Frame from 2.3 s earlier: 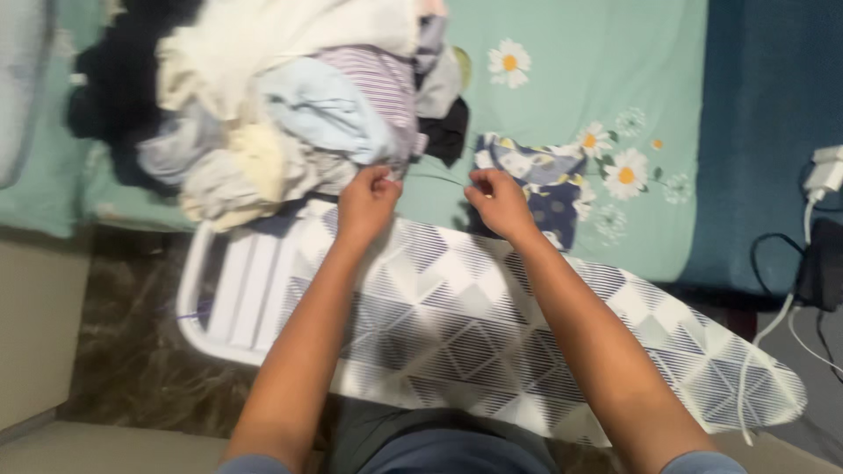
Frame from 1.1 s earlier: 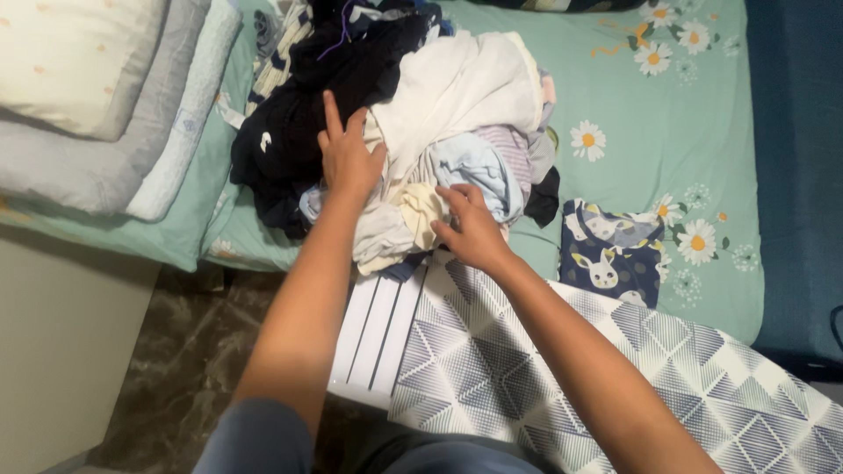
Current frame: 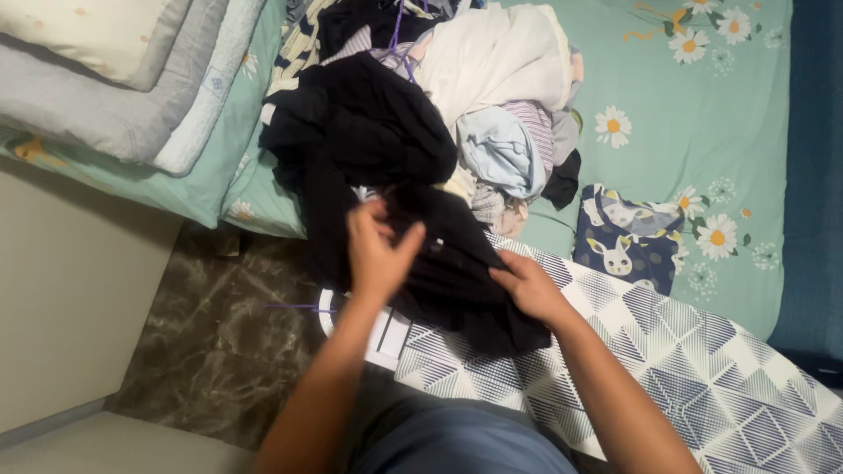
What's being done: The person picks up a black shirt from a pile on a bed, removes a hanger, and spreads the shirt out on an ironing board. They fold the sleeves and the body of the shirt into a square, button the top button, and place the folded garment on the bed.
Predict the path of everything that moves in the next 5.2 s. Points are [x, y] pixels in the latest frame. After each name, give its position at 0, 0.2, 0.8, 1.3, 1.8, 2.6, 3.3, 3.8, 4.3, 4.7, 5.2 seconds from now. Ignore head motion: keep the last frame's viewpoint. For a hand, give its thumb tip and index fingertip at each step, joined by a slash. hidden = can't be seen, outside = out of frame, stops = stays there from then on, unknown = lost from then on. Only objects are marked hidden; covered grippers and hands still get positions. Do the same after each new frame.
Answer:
black ribbed shirt: [428, 270] [429, 282] [421, 284] [422, 284] [421, 279] [451, 316] [450, 336] [466, 345] [515, 393] [521, 375] [529, 379]
purple hanger: hidden hidden hidden hidden hidden [561, 222] [569, 310] [614, 353] [685, 404] [700, 402] [739, 392]
black garment with white tag: [369, 118] [369, 118] [340, 137] [332, 152] [316, 116] [323, 133] stops
left hand: [420, 228]/[381, 199] [448, 190]/[386, 135] [376, 188]/[368, 171] [389, 225]/[378, 204] [342, 139]/[312, 115] [473, 248]/[474, 217] [489, 315]/[483, 300] [480, 335]/[491, 330] [579, 438]/[620, 412] [608, 407]/[611, 387] [597, 410]/[595, 394]
right hand: [494, 271]/[489, 265] [496, 298]/[487, 293] [475, 284]/[468, 272] [454, 264]/[453, 254] [499, 292]/[492, 281] [573, 358]/[564, 332] [544, 327]/[537, 315] [623, 345]/[616, 364] [707, 387]/[706, 401] [717, 388]/[714, 397] [739, 373]/[731, 382]

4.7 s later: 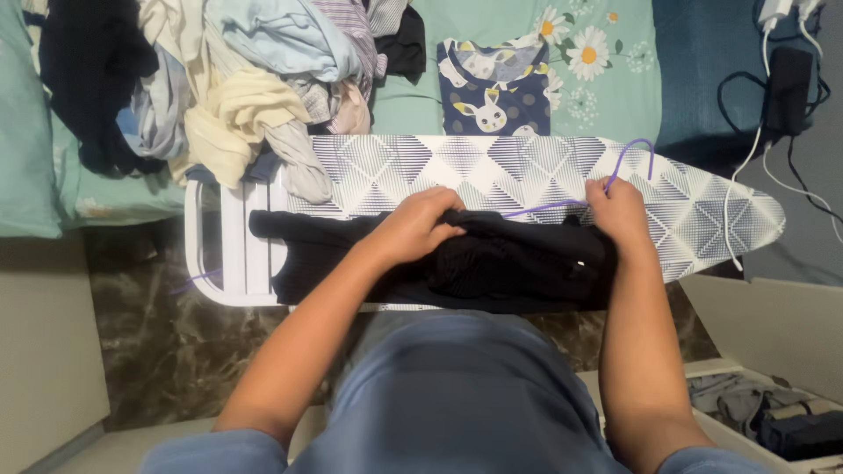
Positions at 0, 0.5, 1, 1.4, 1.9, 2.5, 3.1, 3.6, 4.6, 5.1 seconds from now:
black ribbed shirt: [454, 261] [460, 260] [455, 261] [443, 256] [443, 256] [443, 256] [443, 256] [455, 254] [486, 235] [501, 213]
purple hanger: [580, 204] [623, 183] [481, 190] [382, 219] [213, 259] [94, 353] [120, 293] [111, 316] [168, 316] [168, 316]
left hand: [461, 237]/[458, 216] [460, 245]/[450, 231] [443, 234]/[410, 198] [417, 237]/[355, 198] [200, 293]/[208, 295] [137, 301]/[145, 314] [181, 262]/[178, 268] [195, 263]/[166, 263] [388, 226]/[389, 202] [382, 260]/[371, 268]
right hand: [587, 183]/[592, 194] [613, 163]/[612, 177] [490, 164]/[501, 171] [377, 206]/[375, 196] [294, 252]/[261, 219] [316, 226]/[298, 196] [358, 229]/[352, 199] [425, 263]/[437, 233] [510, 212]/[526, 187] [442, 281]/[442, 260]

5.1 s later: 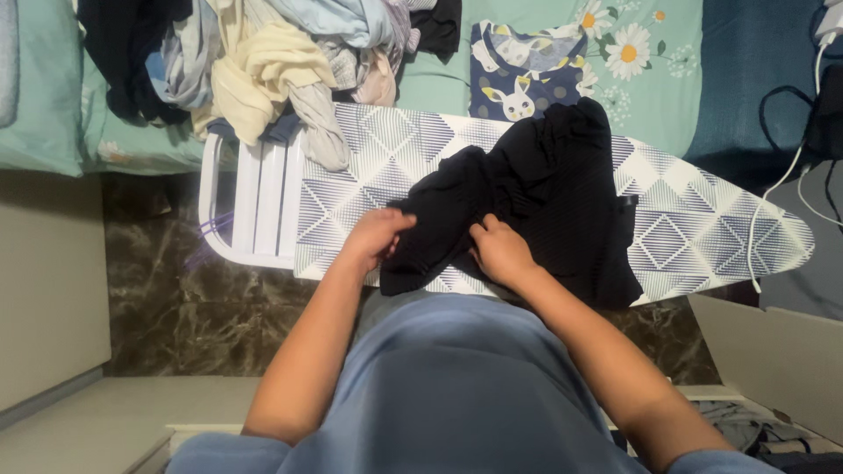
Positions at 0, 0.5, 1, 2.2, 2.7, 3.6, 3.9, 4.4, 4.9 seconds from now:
black ribbed shirt: [533, 204] [544, 204] [539, 205] [507, 211] [466, 218] [475, 218] [474, 213] [446, 212] [463, 216]
left hand: [414, 226]/[401, 234] [420, 187]/[440, 184] [449, 228]/[429, 209] [424, 225]/[419, 214] [356, 191]/[341, 202] [408, 229]/[435, 197] [360, 157]/[375, 162] [420, 226]/[398, 201] [374, 199]/[376, 182]
right hand: [472, 255]/[475, 235] [450, 241]/[460, 222] [529, 202]/[513, 201] [497, 227]/[499, 222] [546, 211]/[557, 207] [548, 196]/[542, 188] [582, 190]/[589, 189] [467, 254]/[477, 218] [563, 176]/[552, 180]

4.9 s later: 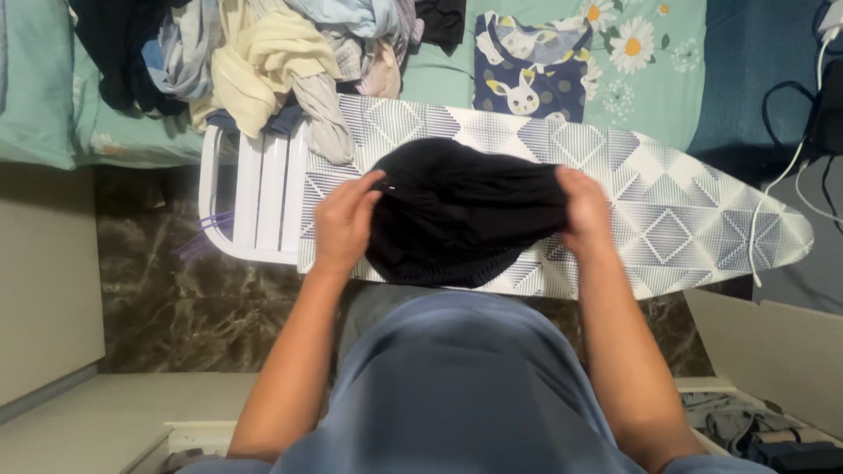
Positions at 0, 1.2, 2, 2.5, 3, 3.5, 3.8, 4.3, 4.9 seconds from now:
black ribbed shirt: [461, 211] [460, 197] [445, 203] [479, 187] [456, 209] [502, 214] [527, 224] [501, 239] [469, 271]
left hand: [374, 195]/[376, 178] [342, 194]/[343, 215] [434, 176]/[415, 145] [352, 194]/[343, 138] [362, 209]/[342, 216] [421, 189]/[418, 190] [417, 222]/[424, 186] [394, 247]/[388, 214] [320, 280]/[343, 266]
right hand: [564, 169]/[552, 173] [590, 162]/[596, 153] [510, 227]/[505, 201] [682, 215]/[688, 201] [581, 236]/[574, 226] [630, 228]/[623, 193] [723, 253]/[709, 224] [632, 248]/[616, 234] [607, 245]/[586, 247]

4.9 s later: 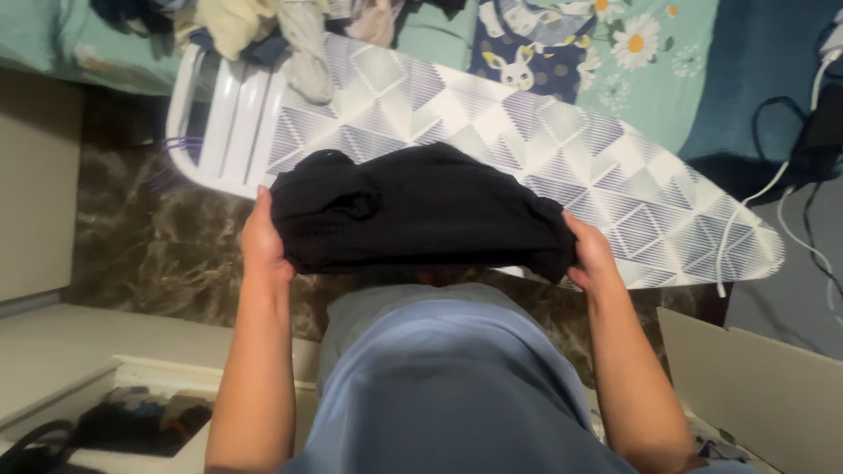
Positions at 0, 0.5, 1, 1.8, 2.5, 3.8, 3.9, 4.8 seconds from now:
black ribbed shirt: [421, 213] [322, 261] [325, 277] [428, 248] [449, 211] [427, 205] [424, 208] [418, 245]
left hand: [262, 188]/[292, 184] [176, 270]/[165, 256] [147, 270]/[161, 278] [262, 189]/[261, 187] [275, 134]/[269, 118] [296, 98]/[297, 121] [281, 97]/[286, 112] [212, 160]/[216, 169]
right hand: [566, 212]/[547, 215] [454, 247]/[438, 247] [496, 234]/[502, 216] [630, 274]/[647, 257] [648, 236]/[666, 225] [560, 240]/[565, 213] [579, 246]/[586, 217] [621, 256]/[625, 243]

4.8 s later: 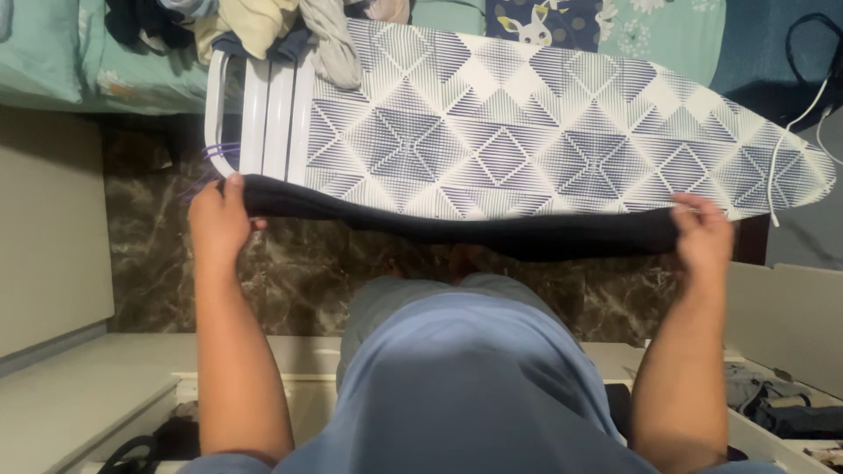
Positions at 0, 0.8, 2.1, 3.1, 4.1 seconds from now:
black ribbed shirt: [461, 233] [475, 224] [509, 164] [491, 151] [509, 153]
left hand: [249, 178]/[252, 187] [253, 183]/[253, 182] [368, 129]/[337, 132] [366, 134]/[368, 138] [364, 137]/[351, 141]
right hand: [662, 215]/[664, 201] [672, 228]/[681, 203] [580, 89]/[585, 73] [421, 84]/[416, 65] [467, 96]/[445, 82]

